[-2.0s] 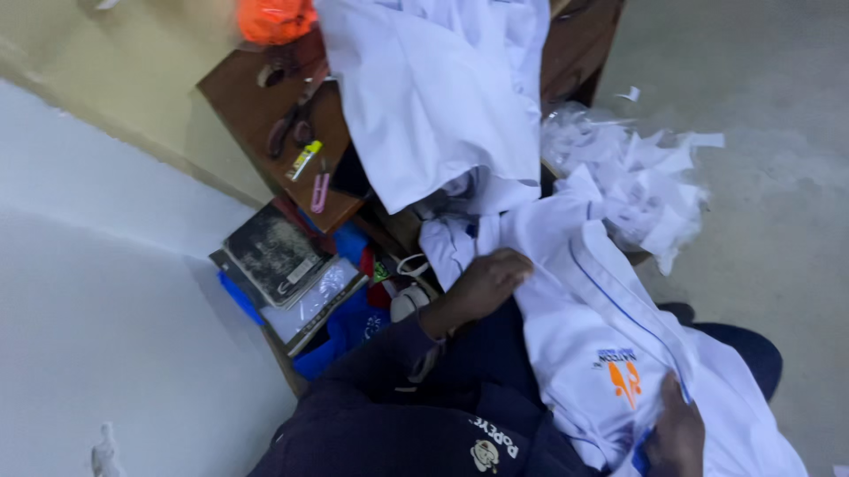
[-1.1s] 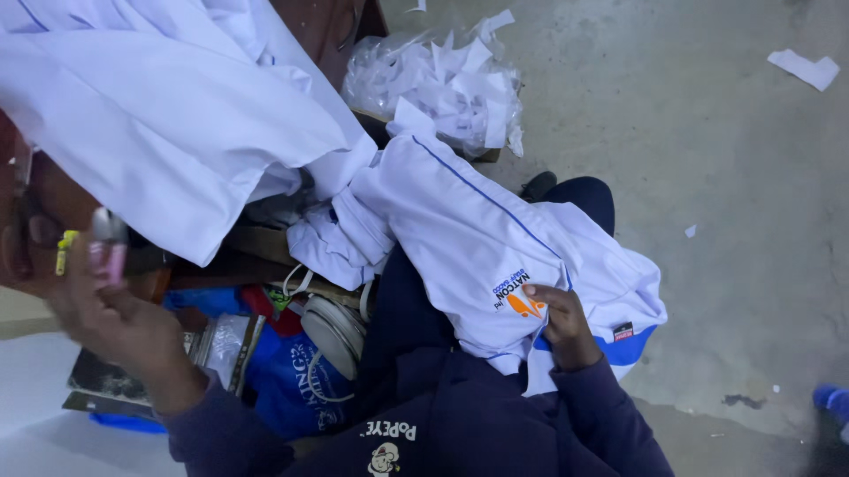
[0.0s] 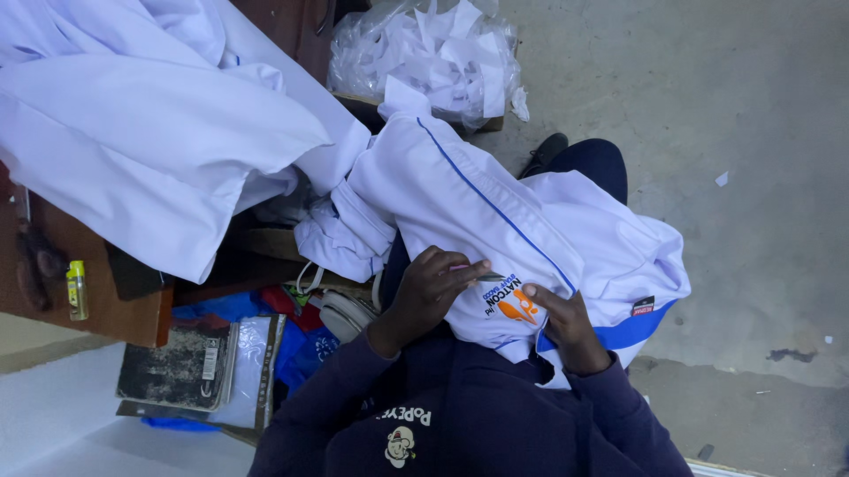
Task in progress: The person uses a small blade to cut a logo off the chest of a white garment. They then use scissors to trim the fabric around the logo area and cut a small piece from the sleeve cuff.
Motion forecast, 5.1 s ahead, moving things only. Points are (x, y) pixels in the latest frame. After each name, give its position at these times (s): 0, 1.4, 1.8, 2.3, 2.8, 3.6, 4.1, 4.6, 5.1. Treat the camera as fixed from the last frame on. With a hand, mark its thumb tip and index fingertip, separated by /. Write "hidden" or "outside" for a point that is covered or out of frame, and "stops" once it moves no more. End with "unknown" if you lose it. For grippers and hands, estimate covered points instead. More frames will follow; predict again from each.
white garment with orange logo: (507, 235) (518, 235) stops
left hand: (472, 280)/(490, 262) (492, 290)/(499, 263) (489, 284)/(498, 261) (490, 273)/(502, 255) (488, 277)/(499, 258) (492, 281)/(500, 260) (493, 279)/(500, 262) stops
right hand: (541, 299)/(535, 278) (524, 283)/(526, 251) (522, 286)/(528, 252) (523, 285)/(526, 251) (520, 286)/(524, 250) (518, 287)/(522, 252) (519, 288)/(521, 253) (520, 282)/(527, 246) (517, 281)/(527, 242)

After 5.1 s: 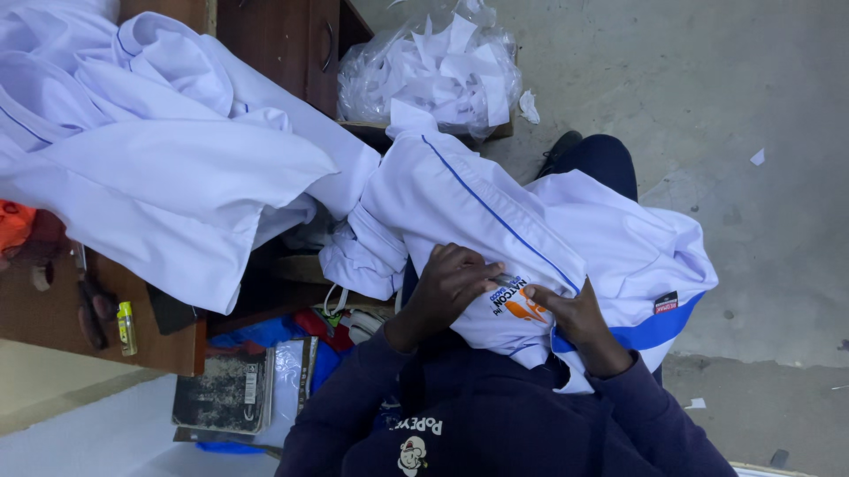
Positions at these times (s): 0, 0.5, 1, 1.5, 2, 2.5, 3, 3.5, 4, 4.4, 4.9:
pink thread snips: (483, 277) (477, 274) (481, 276) (484, 278) (502, 300) stops
left hand: (494, 284)/(503, 267) (487, 285)/(492, 263) (494, 283)/(497, 265) (495, 282)/(499, 266) (513, 308)/(498, 289) (515, 307)/(500, 290) (515, 304)/(500, 287) stops
right hand: (519, 289)/(527, 249) (520, 289)/(520, 255) (519, 290)/(521, 253) (520, 289)/(524, 254) (539, 277)/(545, 241) (533, 278)/(539, 241) (535, 279)/(541, 243) (530, 283)/(541, 242) stops

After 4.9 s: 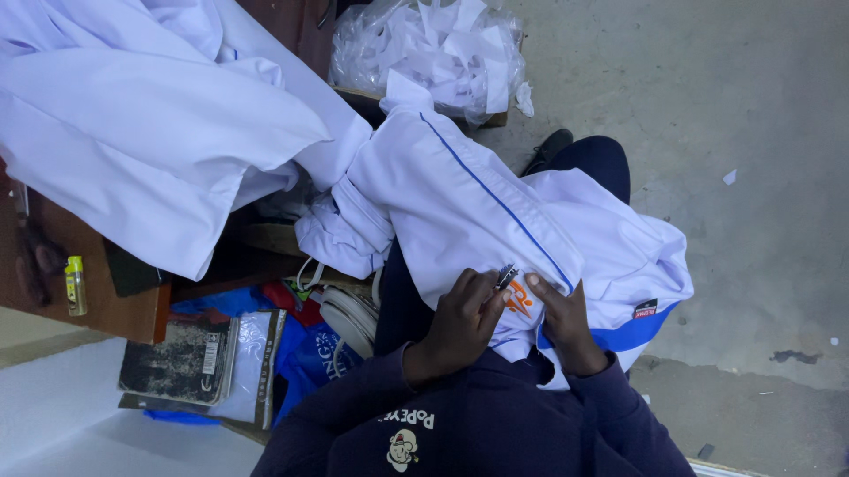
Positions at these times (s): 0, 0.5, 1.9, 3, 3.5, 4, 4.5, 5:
pink thread snips: (497, 288) (496, 290) (503, 285) (496, 287) (500, 286) (499, 284) (473, 269) (476, 272)
left hand: (508, 293)/(502, 278) (508, 297)/(500, 281) (509, 293)/(506, 275) (505, 293)/(503, 276) (506, 294)/(503, 277) (507, 294)/(504, 277) (483, 282)/(495, 262) (486, 285)/(495, 264)
right hand: (525, 278)/(538, 237) (530, 274)/(546, 234) (537, 274)/(550, 237) (545, 276)/(554, 242) (540, 277)/(553, 245) (540, 278)/(550, 241) (559, 282)/(559, 256) (559, 282)/(557, 259)

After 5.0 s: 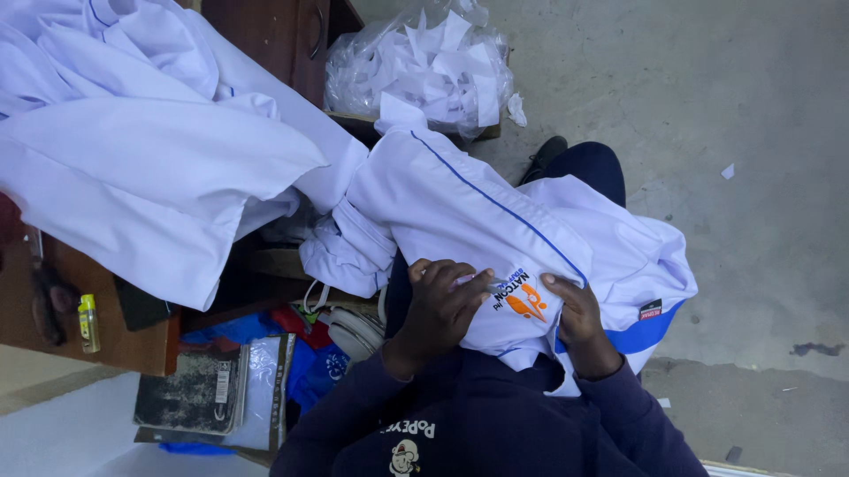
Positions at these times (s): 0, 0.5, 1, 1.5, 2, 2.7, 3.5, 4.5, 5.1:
pink thread snips: (475, 282) (472, 281) (466, 274) (468, 278) (479, 286) (483, 288) (484, 283) (483, 308) (487, 305)
left hand: (486, 295)/(493, 273) (485, 296)/(496, 278) (480, 288)/(491, 271) (481, 287)/(490, 276) (491, 298)/(499, 277) (494, 292)/(501, 279) (496, 291)/(504, 277) (483, 315)/(484, 295) (487, 309)/(487, 295)
right hand: (562, 287)/(558, 264) (557, 285)/(546, 269) (557, 282)/(545, 272) (555, 276)/(546, 265) (551, 281)/(544, 265) (550, 283)/(544, 263) (550, 287)/(548, 263) (554, 276)/(527, 271) (558, 273)/(529, 267)

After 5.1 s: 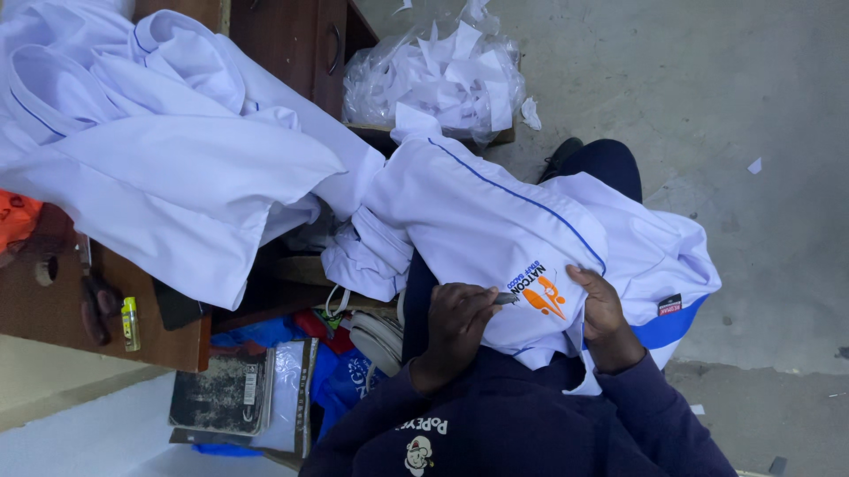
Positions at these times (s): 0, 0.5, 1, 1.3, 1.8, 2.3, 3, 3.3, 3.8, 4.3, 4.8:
pink thread snips: (499, 299) (494, 294) (496, 293) (501, 291) (501, 292) (522, 303) (506, 292) (510, 293) stops
left hand: (499, 304)/(498, 290) (494, 298)/(495, 290) (502, 302)/(507, 279) (507, 299)/(509, 276) (503, 298)/(505, 273) (534, 314)/(527, 293) (515, 301)/(507, 286) stops
right hand: (572, 270)/(543, 265) (575, 267)/(543, 264) (566, 290)/(550, 273) (560, 280)/(550, 259) (551, 273)/(554, 244) (544, 273)/(556, 235) (556, 274)/(564, 242) (559, 274)/(565, 245) (561, 275)/(566, 252) (570, 284)/(572, 265) (553, 285)/(552, 263)

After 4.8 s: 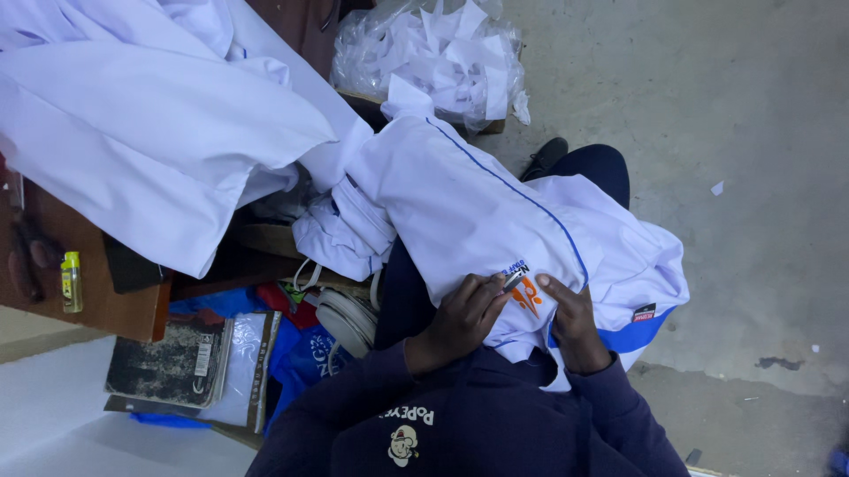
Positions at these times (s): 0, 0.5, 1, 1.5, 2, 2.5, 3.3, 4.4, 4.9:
pink thread snips: (504, 288) (492, 283) (492, 247) (452, 236) (514, 287) (514, 288) (511, 285) (479, 263) (488, 280)
left hand: (508, 296)/(504, 282) (504, 290)/(499, 270) (496, 260)/(513, 240) (458, 234)/(463, 206) (516, 298)/(525, 270) (516, 300)/(524, 274) (516, 293)/(523, 267) (489, 275)/(489, 244) (490, 292)/(494, 268)
right hand: (541, 283)/(542, 261) (549, 259)/(550, 238) (570, 257)/(555, 250) (540, 254)/(536, 244) (531, 252)/(532, 240) (531, 257)/(534, 243) (532, 260)/(532, 238) (560, 277)/(550, 266) (558, 261)/(523, 259)

